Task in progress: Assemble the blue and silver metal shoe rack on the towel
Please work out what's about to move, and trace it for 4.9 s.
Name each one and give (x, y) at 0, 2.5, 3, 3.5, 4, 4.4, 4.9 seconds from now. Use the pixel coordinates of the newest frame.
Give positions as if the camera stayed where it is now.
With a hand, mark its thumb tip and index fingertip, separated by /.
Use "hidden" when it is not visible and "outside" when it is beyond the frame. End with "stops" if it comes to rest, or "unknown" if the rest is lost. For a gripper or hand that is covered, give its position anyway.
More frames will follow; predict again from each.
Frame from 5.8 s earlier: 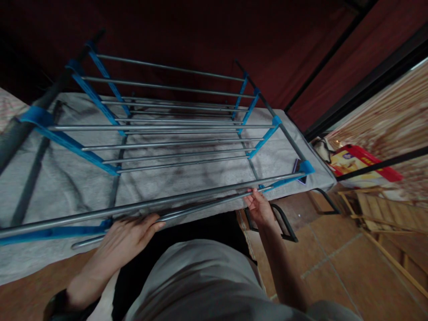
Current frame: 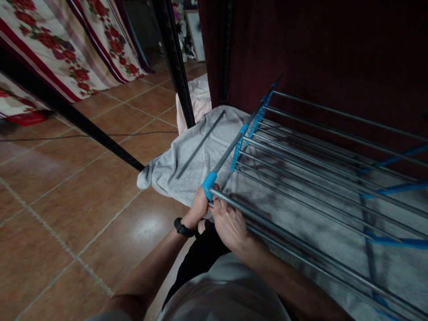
blue and silver shoe rack: (301, 178) (305, 182) (304, 184) stops
left hand: (213, 185)/(214, 196) (220, 178)/(218, 195) (214, 203)/(215, 204) (210, 207)/(214, 206) (216, 208)/(220, 206) (218, 210)/(221, 206) (220, 208)/(220, 206)
right hand: (211, 209)/(213, 200) (220, 207)/(216, 206) (234, 233)/(228, 221) (237, 221)/(233, 216) stops

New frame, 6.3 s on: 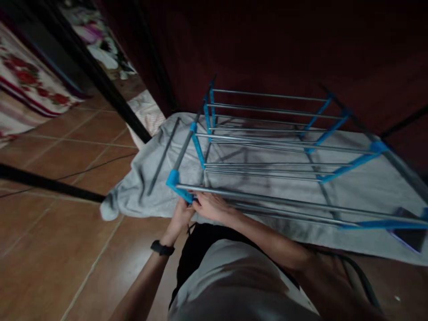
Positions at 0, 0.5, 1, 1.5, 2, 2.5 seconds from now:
left hand: (197, 204)/(197, 197) (197, 202)/(199, 199) (195, 203)/(199, 198) (199, 202)/(202, 195) (202, 203)/(203, 199) (197, 214)/(197, 200)
right hand: (194, 202)/(191, 193) (187, 206)/(189, 197) (187, 206)/(193, 198) (192, 205)/(194, 199) (197, 207)/(192, 196) (222, 222)/(214, 214)

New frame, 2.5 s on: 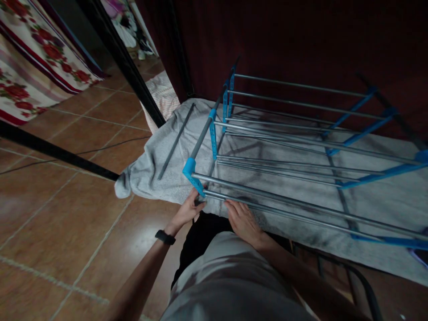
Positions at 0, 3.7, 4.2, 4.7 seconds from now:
blue and silver shoe rack: (278, 160) (278, 152) (278, 152) (276, 160)

